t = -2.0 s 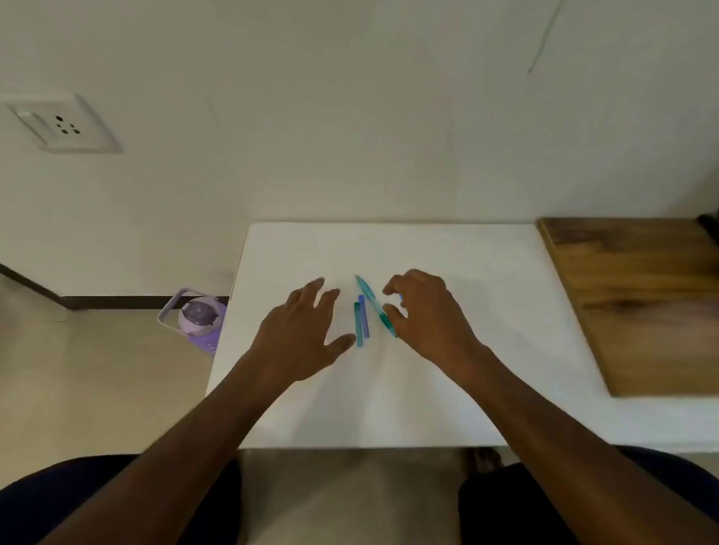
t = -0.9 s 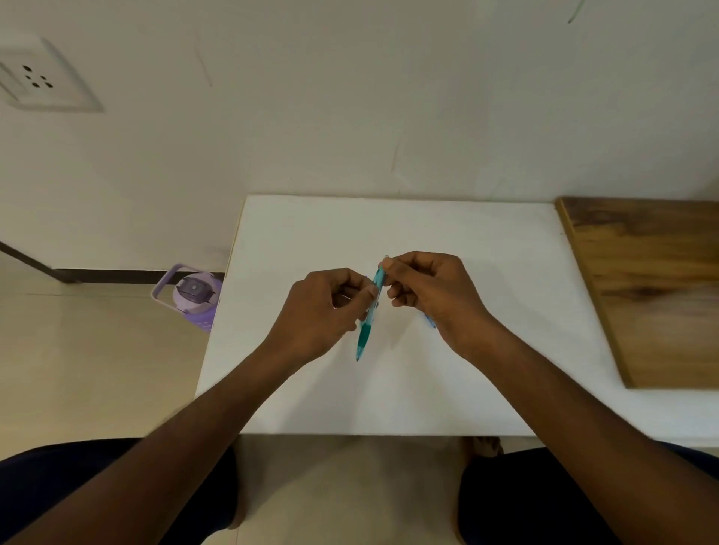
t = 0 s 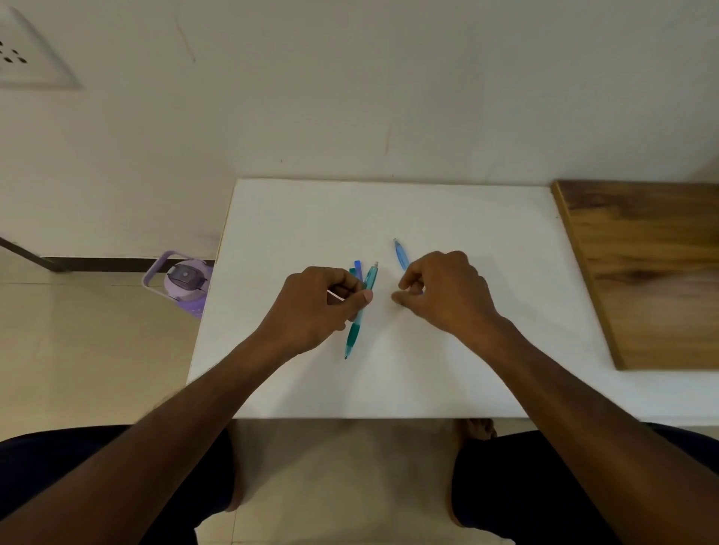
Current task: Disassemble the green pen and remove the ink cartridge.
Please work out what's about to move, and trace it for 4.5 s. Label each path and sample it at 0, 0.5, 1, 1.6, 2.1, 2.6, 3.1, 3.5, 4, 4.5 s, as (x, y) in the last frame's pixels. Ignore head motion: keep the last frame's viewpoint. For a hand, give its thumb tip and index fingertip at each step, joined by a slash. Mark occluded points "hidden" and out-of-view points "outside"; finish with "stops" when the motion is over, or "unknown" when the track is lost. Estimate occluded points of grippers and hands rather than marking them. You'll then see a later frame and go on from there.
green mechanical pencil: (361, 311) (363, 317) (364, 331) (362, 355) (356, 358) stops
green lead case: (352, 272) (352, 272) (352, 272) (352, 272) (352, 292) (336, 288) (337, 281) (361, 288) (363, 296) (354, 288)
translucent green pencil cap: (392, 285) (400, 305) stops
small pencil eraser: (376, 264) (380, 269) (391, 282) (403, 297) stops
dark green lead case cap: (352, 271) (352, 271) (352, 271) (352, 271) (353, 272) (340, 273) (347, 263) (373, 267) (373, 262) (397, 328)
left hand: (371, 291)/(363, 293) (374, 295)/(368, 297) (376, 311)/(367, 310) (368, 334)/(352, 335) (355, 295)/(335, 294) (332, 291)/(315, 287) (339, 286)/(327, 283) (372, 289)/(351, 281) (375, 268)/(363, 274) (364, 260)/(357, 254)
right hand: (391, 290)/(406, 287) (384, 265)/(381, 266) (406, 243)/(411, 256) (403, 264)/(414, 269) (397, 260)/(406, 266) (394, 268)/(404, 272) (376, 267)/(381, 272) (379, 265)/(372, 272) (381, 257)/(375, 260) (394, 326)/(405, 321)

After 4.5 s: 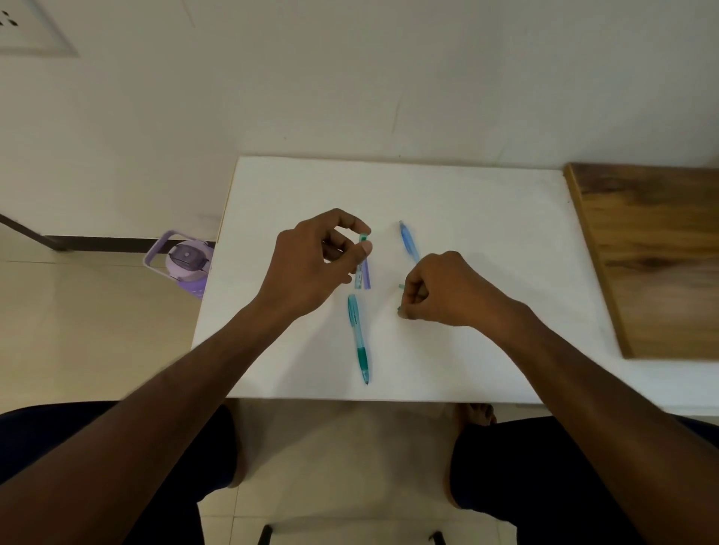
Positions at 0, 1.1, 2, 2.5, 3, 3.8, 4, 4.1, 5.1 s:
green lead case: (361, 262) (382, 259) (386, 263) (385, 263) (391, 243) (408, 229) (405, 236) (406, 237) (403, 341)
thin pencil lead: hidden hidden hidden hidden hidden (368, 222) (359, 216) (358, 214) (379, 276)
left hand: (370, 241)/(362, 234) (289, 202)/(383, 195) (289, 205)/(386, 197) (283, 200)/(380, 191) (293, 191)/(359, 205) (349, 220)/(348, 222) (331, 201)/(329, 205) (329, 197)/(326, 203) (380, 267)/(370, 272)
right hand: (398, 310)/(409, 305) (365, 263)/(366, 250) (370, 266)/(371, 251) (371, 267)/(375, 249) (380, 244)/(381, 235) (396, 230)/(398, 219) (395, 235)/(398, 225) (398, 235)/(401, 226) (380, 282)/(379, 277)

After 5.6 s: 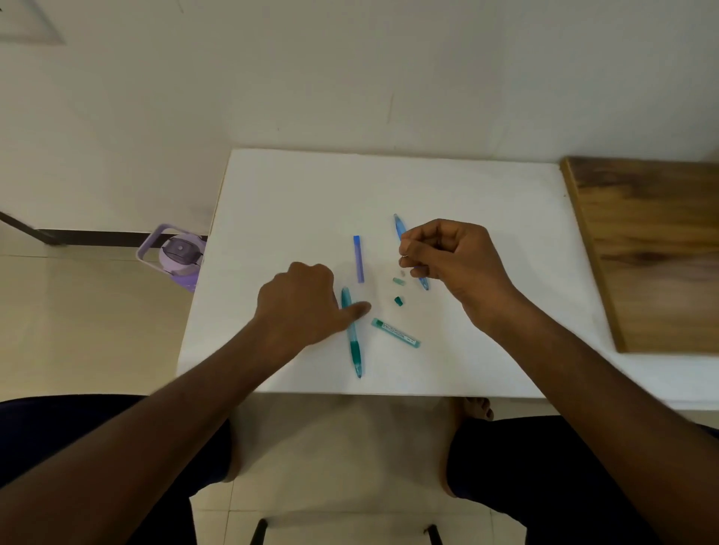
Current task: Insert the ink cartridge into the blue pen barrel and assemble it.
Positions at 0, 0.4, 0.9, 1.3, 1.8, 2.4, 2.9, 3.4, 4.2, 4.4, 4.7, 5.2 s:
green mechanical pencil: (352, 331) (350, 288) (367, 264) (371, 264) (356, 259) (344, 260) (360, 245) (360, 246) (354, 245) (356, 247) (358, 243) (343, 237)
small pencil eraser: (402, 273) (402, 273) (402, 273) (402, 273) (402, 273) (402, 273) (395, 226) (389, 223) (383, 232) (382, 237) (386, 231) (362, 215)
left hand: (367, 305)/(320, 305) (361, 271)/(347, 269) (375, 267)/(365, 260) (376, 269)/(367, 260) (369, 249)/(360, 237) (362, 240)/(357, 206) (364, 247)/(374, 218) (364, 242)/(376, 225) (356, 242)/(371, 227) (357, 245)/(369, 232) (362, 241)/(373, 226) (347, 235)/(351, 222)
right hand: (407, 245)/(406, 242) (408, 229)/(406, 234) (404, 221)/(404, 226) (403, 224)/(402, 232) (413, 230)/(411, 227) (398, 264)/(395, 249) (400, 228)/(403, 226) (394, 219)/(396, 212) (389, 229)/(386, 230) (388, 237)/(387, 236) (392, 231)/(387, 225) (387, 272)/(387, 268)

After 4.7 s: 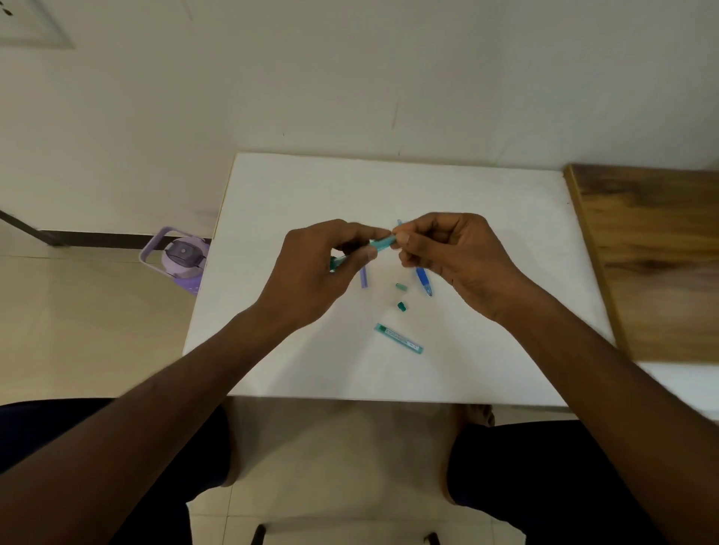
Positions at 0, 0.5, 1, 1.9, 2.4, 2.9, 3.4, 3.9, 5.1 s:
green mechanical pencil: (368, 249) (352, 243) (370, 253) (376, 257) (374, 263) (344, 286) (334, 298) (342, 318) (342, 318)
green lead case: (399, 338) (399, 338) (399, 338) (399, 338) (399, 338) (399, 338) (399, 338) (400, 340) (383, 276)
translucent green pencil cap: (401, 287) (400, 286) (399, 223) (395, 240) (388, 248) (331, 242) (328, 257) stops
small pencil eraser: (395, 237) (372, 221) (391, 235) hidden hidden hidden hidden hidden hidden
dark green lead case cap: (401, 306) (401, 306) (401, 306) (401, 306) (401, 306) hidden hidden hidden (393, 238)
left hand: (371, 246)/(383, 232) (356, 240)/(360, 227) (371, 253)/(378, 241) (375, 259)/(382, 245) (373, 267)/(379, 256) (344, 260)/(331, 255) (341, 270)/(318, 256) (394, 324)/(397, 307) (387, 260)/(377, 236)
right hand: (402, 237)/(397, 231) (394, 278)/(394, 274) (404, 223)/(408, 215) (401, 239)/(402, 231) (392, 250)/(393, 244) (390, 303)/(403, 294) (396, 290)/(391, 288) (393, 300)/(395, 294) (401, 248)/(399, 233)

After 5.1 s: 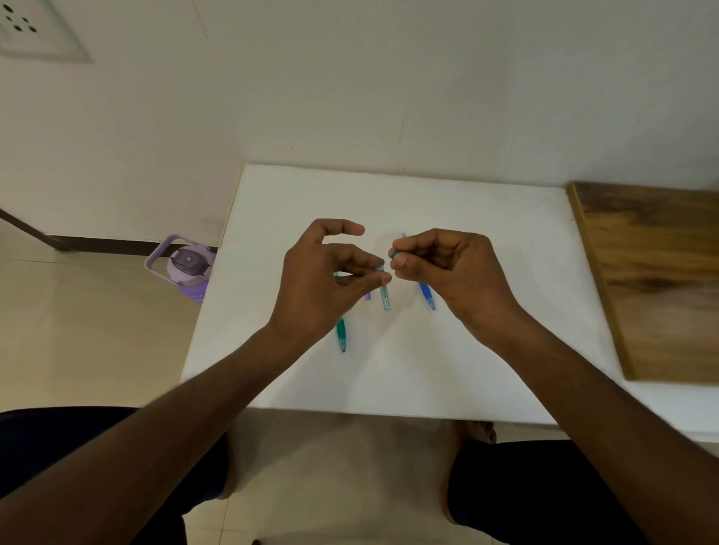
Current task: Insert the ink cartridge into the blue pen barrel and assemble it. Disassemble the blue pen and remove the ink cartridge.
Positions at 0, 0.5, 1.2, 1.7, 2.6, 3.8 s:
blue mechanical pencil: (424, 288) (424, 288) (424, 288) (424, 288) (424, 288) (371, 303)
green lead case: (383, 290) (379, 265) (359, 266) (378, 267) (462, 306) hidden
dark green lead case cap: (393, 253) (393, 251) (393, 249) (394, 255) (460, 285) hidden
translucent blue pencil cap: (401, 237) (401, 237) (401, 237) (401, 237) (401, 237) (382, 254)
left hand: (387, 275)/(378, 250) (386, 267)/(382, 264) (380, 256)/(382, 247) (391, 261)/(373, 249) (348, 303)/(317, 310) (383, 274)/(381, 267)
right hand: (401, 262)/(399, 248) (403, 249)/(399, 234) (399, 253)/(401, 242) (405, 255)/(403, 246) (453, 272)/(458, 268) (392, 251)/(386, 256)

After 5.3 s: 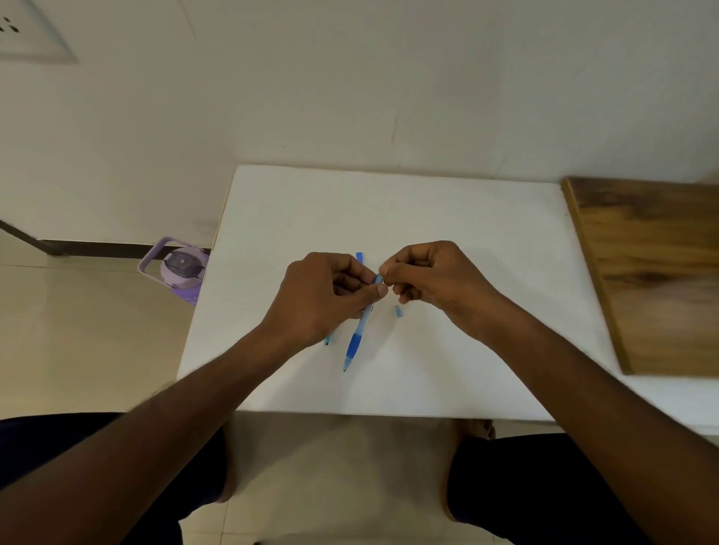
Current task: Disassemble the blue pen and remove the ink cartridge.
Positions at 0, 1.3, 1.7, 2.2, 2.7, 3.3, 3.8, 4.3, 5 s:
blue mechanical pencil: (363, 323) (362, 356) stops
purple lead case: (359, 258) (359, 258) (351, 278) (350, 259) (382, 248) (361, 251) (381, 225) (340, 285) (340, 288)
blue lead case cap: (359, 256) (359, 256) (364, 264) (378, 239) (386, 236) (409, 285) stops
left hand: (384, 289)/(373, 283) (376, 318)/(352, 314) (355, 292)/(337, 293) (361, 265)/(363, 267) (373, 266)/(369, 266) (373, 263)/(365, 264) (374, 237)/(373, 235) (267, 204)/(372, 194) (260, 207)/(360, 195)
right hand: (388, 272)/(383, 276) (369, 265)/(359, 259) (361, 275)/(372, 267) (376, 257)/(380, 238) (397, 224)/(388, 231) (405, 275)/(412, 265) (387, 225)/(391, 225) (351, 274)/(354, 262) (355, 274)/(360, 259)

